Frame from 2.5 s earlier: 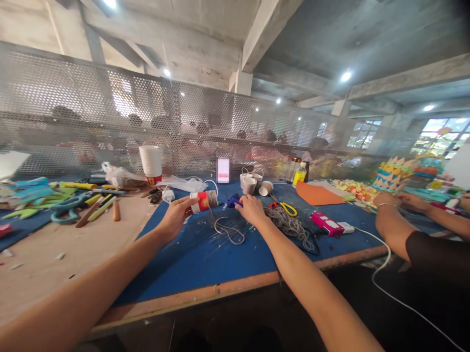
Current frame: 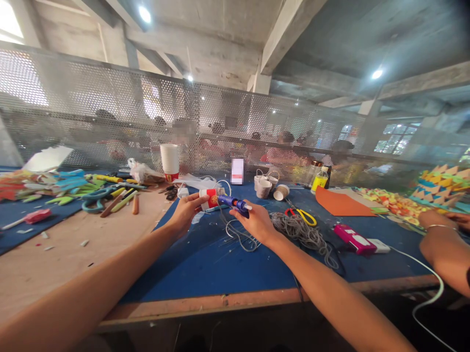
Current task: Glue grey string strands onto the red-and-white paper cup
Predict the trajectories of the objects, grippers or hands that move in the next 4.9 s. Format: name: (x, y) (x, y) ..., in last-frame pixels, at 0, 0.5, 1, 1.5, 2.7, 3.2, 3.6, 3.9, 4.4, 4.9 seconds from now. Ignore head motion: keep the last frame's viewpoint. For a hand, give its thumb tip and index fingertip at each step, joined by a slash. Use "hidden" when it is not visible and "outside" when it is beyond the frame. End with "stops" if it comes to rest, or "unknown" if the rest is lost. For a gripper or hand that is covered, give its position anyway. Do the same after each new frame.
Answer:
blue hot glue gun: (236, 204) (236, 204) (235, 204) (235, 204) (236, 204) (236, 203) (237, 203) (237, 203) (238, 203) (251, 193)
right hand: (230, 211)/(237, 210) (230, 212)/(237, 210) (230, 212)/(237, 210) (231, 211)/(238, 211) (232, 211)/(239, 210) (233, 211)/(240, 211) (233, 210)/(240, 210) (234, 210)/(240, 209) (234, 210)/(240, 209) (250, 200)/(255, 193)

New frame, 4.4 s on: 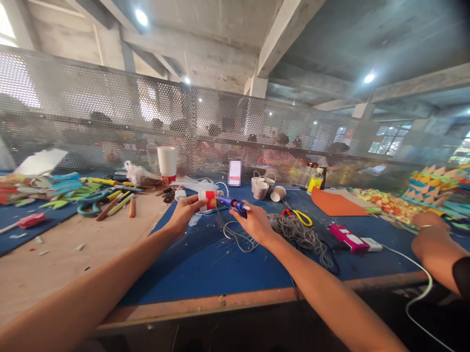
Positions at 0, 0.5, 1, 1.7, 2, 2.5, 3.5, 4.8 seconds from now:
red-and-white paper cup: (209, 199) (211, 202) (216, 202) (215, 201) (218, 207) (222, 213) (223, 216) (224, 217)
blue hot glue gun: (235, 204) (248, 195) (241, 207) hidden hidden hidden hidden hidden
left hand: (212, 199)/(213, 198) (212, 201)/(213, 200) (216, 206)/(217, 201) (217, 203)/(218, 200) (220, 208)/(221, 206) (222, 213)/(223, 210) (223, 216)/(226, 214) (223, 217)/(227, 215)
right hand: (231, 211)/(238, 211) (247, 202)/(252, 195) (248, 214)/(248, 206) (228, 211)/(228, 211) (232, 206)/(232, 207) (234, 202)/(233, 206) stops

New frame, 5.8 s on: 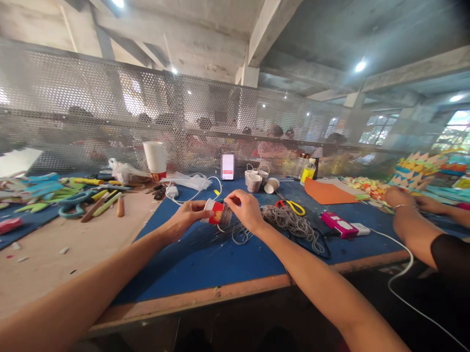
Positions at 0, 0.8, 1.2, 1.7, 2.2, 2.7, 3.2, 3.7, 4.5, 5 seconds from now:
red-and-white paper cup: (217, 212) (217, 213) (217, 213) (219, 215) (219, 213) (217, 213) (218, 212) (214, 207) (209, 200) (208, 200)
right hand: (226, 199)/(226, 203) (225, 201)/(226, 204) (225, 203)/(226, 206) (225, 205)/(227, 209) (225, 204)/(227, 208) (225, 204)/(227, 207) (225, 202)/(227, 206) (228, 197)/(231, 201) (229, 196)/(229, 197) (239, 209)/(242, 201)

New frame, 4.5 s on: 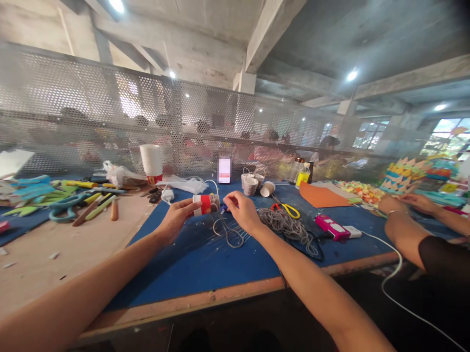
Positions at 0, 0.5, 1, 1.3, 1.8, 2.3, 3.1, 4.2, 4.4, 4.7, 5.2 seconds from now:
red-and-white paper cup: (206, 203) (205, 203) (202, 202) (201, 200) (197, 198) stops
blue hot glue gun: (225, 207) (232, 205) (243, 186) (228, 196) (222, 202) stops
left hand: (205, 203)/(209, 202) (204, 202)/(206, 202) (201, 198)/(202, 201) (199, 198)/(201, 199) stops
right hand: (226, 200)/(226, 200) (236, 212)/(239, 204) (238, 193)/(242, 187) (221, 202)/(222, 204) (215, 210)/(219, 214) (217, 209)/(222, 214) (217, 210)/(220, 212) (218, 211)/(222, 215) stops

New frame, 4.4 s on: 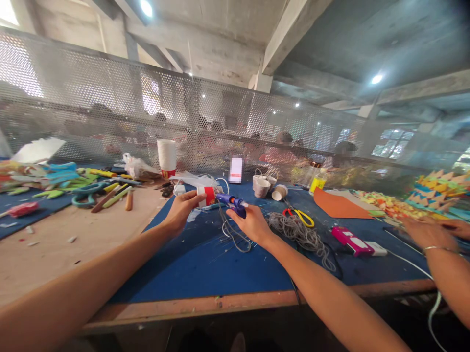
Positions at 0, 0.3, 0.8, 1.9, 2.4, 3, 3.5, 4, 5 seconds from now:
red-and-white paper cup: (209, 196) (208, 195) (208, 195) (207, 195) (210, 197) (212, 197) (216, 199) (216, 198) (224, 210)
blue hot glue gun: (234, 203) (234, 203) (233, 203) (233, 203) (235, 202) (246, 196) (243, 204) (246, 201) hidden
left hand: (209, 194)/(211, 194) (209, 195)/(210, 194) (209, 194)/(210, 194) (209, 194)/(210, 194) (211, 196)/(213, 198) (212, 196)/(213, 197) (216, 199)/(218, 198) (217, 199)/(219, 198) (225, 209)/(226, 210)
right hand: (228, 211)/(232, 216) (227, 211)/(231, 215) (227, 212)/(232, 216) (228, 211)/(231, 215) (229, 210)/(232, 213) (241, 201)/(248, 197) (248, 207)/(249, 204) (223, 211)/(225, 212) (233, 201)/(231, 205)

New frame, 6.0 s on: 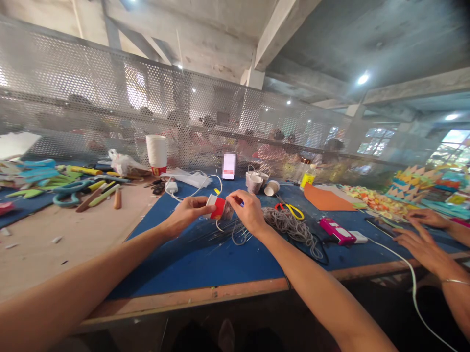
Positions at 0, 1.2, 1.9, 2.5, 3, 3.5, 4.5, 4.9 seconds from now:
red-and-white paper cup: (218, 207) (218, 207) (218, 209) (217, 212) (215, 205) (214, 205) (211, 202) (212, 198)
left hand: (217, 208)/(221, 208) (217, 207)/(220, 208) (218, 208)/(220, 210) (217, 210)/(220, 210) (211, 199)/(213, 201) (209, 200)/(210, 202) (209, 202)/(211, 199) (210, 199)/(212, 196)
right hand: (227, 197)/(227, 202) (228, 196)/(229, 202) (228, 198)/(229, 204) (227, 200)/(228, 205) (231, 195)/(226, 197) (222, 208)/(224, 197) (226, 211)/(218, 194) (223, 207)/(227, 192)

